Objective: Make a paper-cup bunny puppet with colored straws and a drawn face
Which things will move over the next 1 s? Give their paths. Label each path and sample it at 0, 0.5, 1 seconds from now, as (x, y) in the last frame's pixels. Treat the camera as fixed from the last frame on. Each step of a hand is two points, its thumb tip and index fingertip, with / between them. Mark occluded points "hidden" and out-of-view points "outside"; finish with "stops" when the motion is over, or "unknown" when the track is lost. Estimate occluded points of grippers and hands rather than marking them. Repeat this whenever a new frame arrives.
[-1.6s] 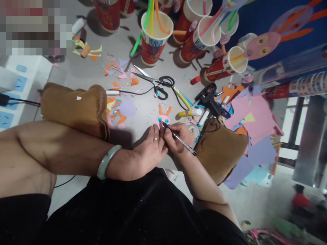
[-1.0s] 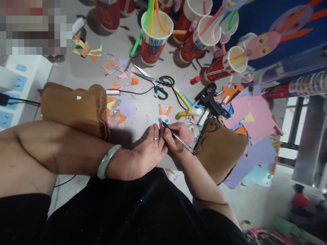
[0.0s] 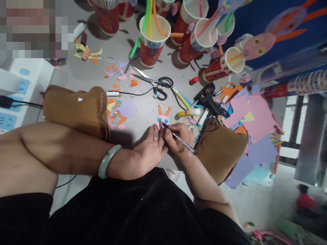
black ballpoint pen: (178, 137) (179, 138) (186, 138)
right hand: (165, 129)/(168, 130) (167, 130)/(169, 130) (174, 128)/(176, 130)

